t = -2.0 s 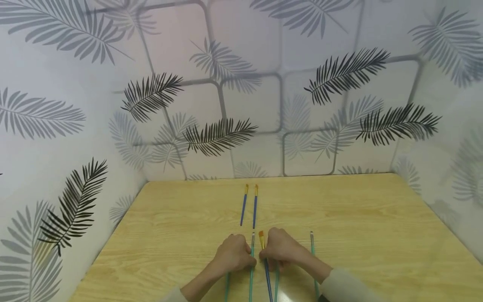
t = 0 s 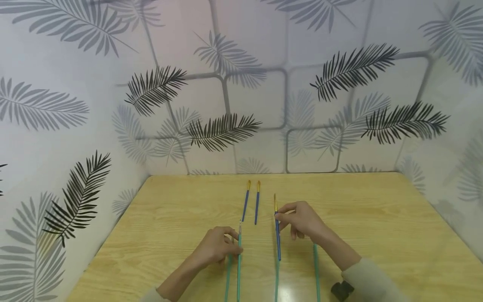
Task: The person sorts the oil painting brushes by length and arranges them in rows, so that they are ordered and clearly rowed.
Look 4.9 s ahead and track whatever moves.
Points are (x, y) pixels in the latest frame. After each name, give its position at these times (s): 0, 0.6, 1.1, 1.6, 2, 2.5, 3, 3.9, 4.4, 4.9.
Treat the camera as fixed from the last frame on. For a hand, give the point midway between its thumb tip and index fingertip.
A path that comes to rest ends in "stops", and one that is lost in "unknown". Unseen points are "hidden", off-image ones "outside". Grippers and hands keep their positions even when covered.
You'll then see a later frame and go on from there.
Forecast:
blue paintbrush with wide golden tip: (278, 228) (278, 224) (279, 222) (280, 217) (280, 214) (279, 210) (277, 207) (277, 205) stops
left hand: (243, 237) (242, 241) (241, 245) (241, 249) (241, 250) (250, 244) (263, 248) (274, 260) stops
right hand: (274, 211) (276, 207) (276, 207) (277, 203) (278, 200) (276, 197) (274, 194) stops

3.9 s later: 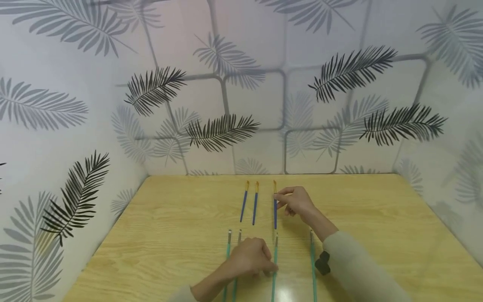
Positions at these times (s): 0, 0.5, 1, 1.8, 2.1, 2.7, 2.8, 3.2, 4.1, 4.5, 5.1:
teal paintbrush with fine tip: (275, 269) (275, 270) (275, 269) (276, 270) (275, 269) (275, 269) (275, 269) (274, 269) (274, 264) (273, 263) (268, 262)
left hand: (272, 260) (269, 262) (271, 261) (268, 260) (266, 261) (265, 262) (264, 262) (266, 263) (270, 260) (270, 259) (266, 251)
right hand: (274, 193) (273, 191) (272, 191) (269, 193) (268, 192) (266, 193) (265, 192) (266, 192) (278, 187) (281, 189) (284, 194)

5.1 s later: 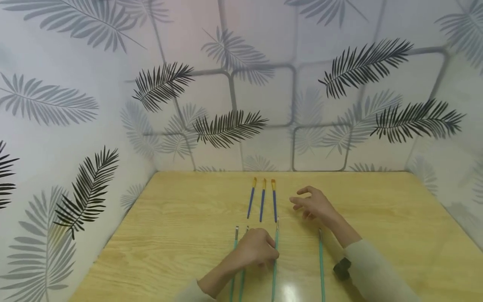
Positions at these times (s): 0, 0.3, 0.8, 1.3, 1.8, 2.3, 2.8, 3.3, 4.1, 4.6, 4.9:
teal paintbrush with fine tip: (275, 259) (273, 256) (271, 255) (269, 255) (267, 255) (267, 255) (270, 256) (274, 257) (278, 260) (274, 260) (271, 260)
teal paintbrush with flat tip: (321, 266) (321, 266) (321, 266) (321, 266) (321, 266) (321, 266) (321, 266) (321, 266) (330, 266) (333, 262) (329, 257)
right hand: (292, 192) (293, 197) (296, 202) (304, 206) (308, 211) (314, 216) (319, 231) (320, 247) (323, 253) (326, 250) (320, 240)

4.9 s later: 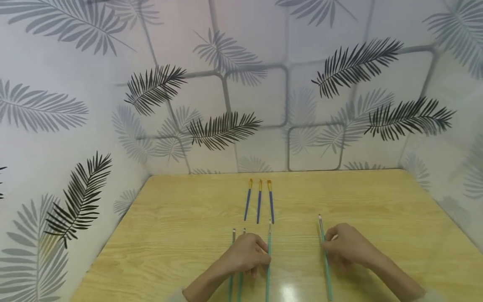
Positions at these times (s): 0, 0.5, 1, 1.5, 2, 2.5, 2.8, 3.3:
teal paintbrush with fine tip: (269, 262) (263, 261) (258, 263) (255, 265) stops
teal paintbrush with flat tip: (326, 257) (311, 249) (294, 255) (287, 256) (277, 260) (272, 262) (271, 263) (269, 266)
left hand: (267, 248) (262, 246) (258, 248) (254, 249) (252, 250) (252, 252) stops
right hand: (317, 240) (303, 230) (289, 236) (283, 238) (273, 241) (270, 245) (270, 247) (268, 249)

